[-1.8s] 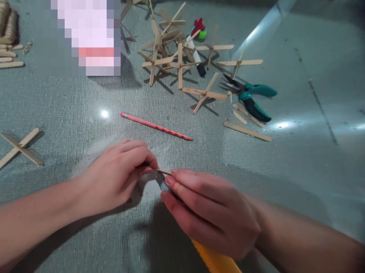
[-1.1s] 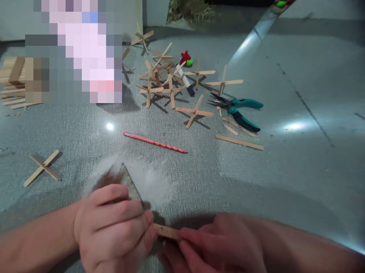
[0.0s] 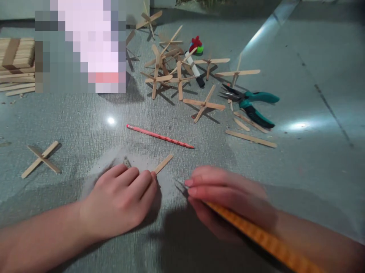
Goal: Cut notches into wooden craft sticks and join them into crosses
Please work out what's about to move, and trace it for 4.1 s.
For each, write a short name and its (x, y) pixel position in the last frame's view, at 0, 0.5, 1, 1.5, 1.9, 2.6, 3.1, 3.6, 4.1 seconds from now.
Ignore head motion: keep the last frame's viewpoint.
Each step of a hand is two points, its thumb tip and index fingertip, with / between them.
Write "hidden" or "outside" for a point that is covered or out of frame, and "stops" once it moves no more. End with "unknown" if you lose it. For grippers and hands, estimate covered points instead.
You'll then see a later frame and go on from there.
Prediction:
wooden craft stick: (159, 168) (160, 176) (160, 182) stops
yellow and black utility knife: (251, 231) (251, 206) (222, 215) (211, 218) (207, 225) (206, 216) (198, 224) (211, 216) (203, 215)
left hand: (154, 186)/(153, 184) (156, 183)/(173, 166) (159, 190)/(176, 166) (159, 189)/(175, 167) (161, 189)/(175, 167) (162, 192)/(176, 167) stops
right hand: (195, 198)/(187, 202) (186, 183)/(177, 183) (171, 187)/(164, 193) (170, 193)/(160, 199) (166, 196)/(179, 214) (171, 190)/(162, 195) (164, 191)/(179, 216) (168, 196)/(168, 206) (170, 191)/(159, 195)

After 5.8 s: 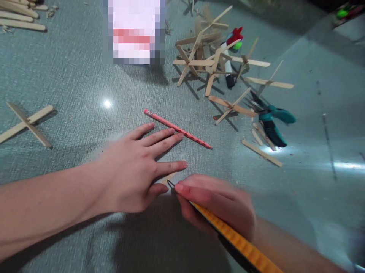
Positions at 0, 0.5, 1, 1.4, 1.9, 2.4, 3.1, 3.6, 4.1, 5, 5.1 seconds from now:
yellow and black utility knife: hidden (260, 233) (254, 232) (248, 239) (275, 228) (271, 227) (249, 225) (236, 233) (242, 230) (238, 230) (237, 229)
left hand: (168, 188)/(187, 166) (165, 190)/(187, 165) (165, 186)/(188, 164) (166, 188)/(187, 164) (172, 189)/(176, 162) (169, 167)/(169, 178) (163, 166)/(165, 180) (161, 168)/(165, 180) (163, 167)/(165, 180) stops

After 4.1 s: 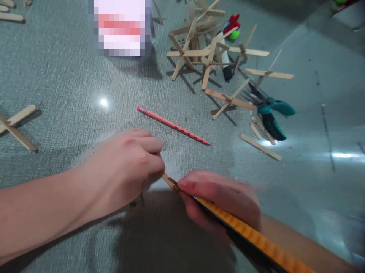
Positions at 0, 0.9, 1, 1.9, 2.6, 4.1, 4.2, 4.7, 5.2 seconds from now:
wooden craft stick: (167, 179) (167, 179) (167, 179) (167, 179) (167, 180) (174, 175) (170, 171) (168, 182) (167, 178)
yellow and black utility knife: (242, 234) (238, 233) (237, 233) (245, 229) (233, 235) hidden (306, 217) (276, 234) (258, 229)
left hand: (159, 167)/(161, 180) (161, 167)/(160, 180) (160, 168)/(159, 179) (157, 166)/(159, 179) (153, 171)/(152, 180) (169, 181)/(178, 180) (169, 180)/(177, 179) (165, 168)/(166, 179) (159, 163)/(165, 177)

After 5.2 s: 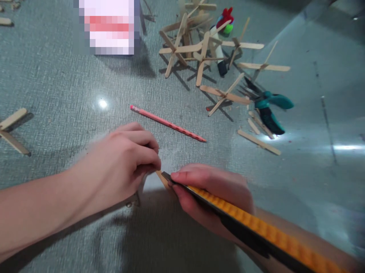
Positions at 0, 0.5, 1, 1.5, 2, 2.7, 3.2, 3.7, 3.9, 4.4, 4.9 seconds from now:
wooden craft stick: (162, 177) (162, 178) (164, 179) (164, 181) (165, 183) (165, 178) (164, 187) (160, 186) (159, 186) (159, 187) (158, 192)
yellow and black utility knife: (251, 226) (244, 226) (227, 235) (228, 237) (234, 236) (286, 244) (289, 249) (272, 242) (257, 237) (252, 236) (273, 222)
left hand: (154, 162)/(160, 176) (154, 162)/(161, 176) (156, 170)/(159, 179) (152, 182)/(144, 196) (152, 181)/(143, 196) (160, 166)/(159, 175) (153, 172)/(154, 185) (154, 170)/(155, 182) (157, 170)/(154, 184) (156, 170)/(155, 183) (167, 201)/(167, 172)
right hand: (176, 184)/(169, 189) (176, 184)/(169, 188) (171, 191)/(174, 208) (177, 193)/(176, 208) (178, 194)/(185, 217) (189, 190)/(185, 194) (193, 192)/(188, 195) (177, 190)/(174, 199) (174, 191)/(170, 199) (174, 191)/(169, 201) (197, 185)/(194, 188)

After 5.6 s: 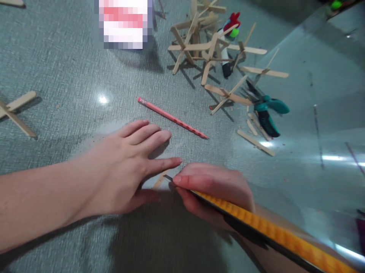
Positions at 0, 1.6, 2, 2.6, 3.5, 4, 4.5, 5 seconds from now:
yellow and black utility knife: (257, 227) (236, 222) (231, 224) (224, 227) (231, 224) (225, 225) (227, 226) (222, 233)

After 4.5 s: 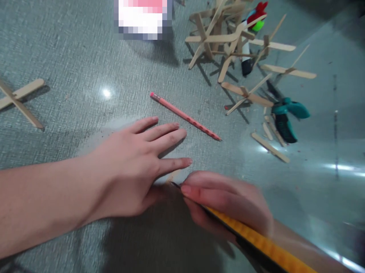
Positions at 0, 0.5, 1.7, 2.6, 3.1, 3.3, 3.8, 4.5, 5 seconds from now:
wooden craft stick: (171, 179) (169, 181) (169, 182) (169, 181) (167, 178) (167, 180) (180, 181) (168, 185) (169, 183)
yellow and black utility knife: (245, 236) (240, 243) (239, 249) (241, 249) (301, 226) (310, 222) (325, 224) (335, 253) (287, 247)
left hand: (166, 190)/(191, 163) (167, 193)/(191, 162) (166, 192)/(189, 163) (169, 194)/(189, 163) (181, 201)/(177, 160) (179, 190)/(175, 166) (178, 183)/(161, 181) (165, 193)/(186, 174) (165, 199)/(191, 166)
right hand: (180, 187)/(207, 228) (179, 192)/(205, 231) (181, 194)/(206, 234) (182, 193)/(208, 234) (207, 185)/(206, 186) (212, 180)/(214, 179) (213, 173)/(218, 172) (212, 194)/(216, 201) (189, 192)/(186, 200)

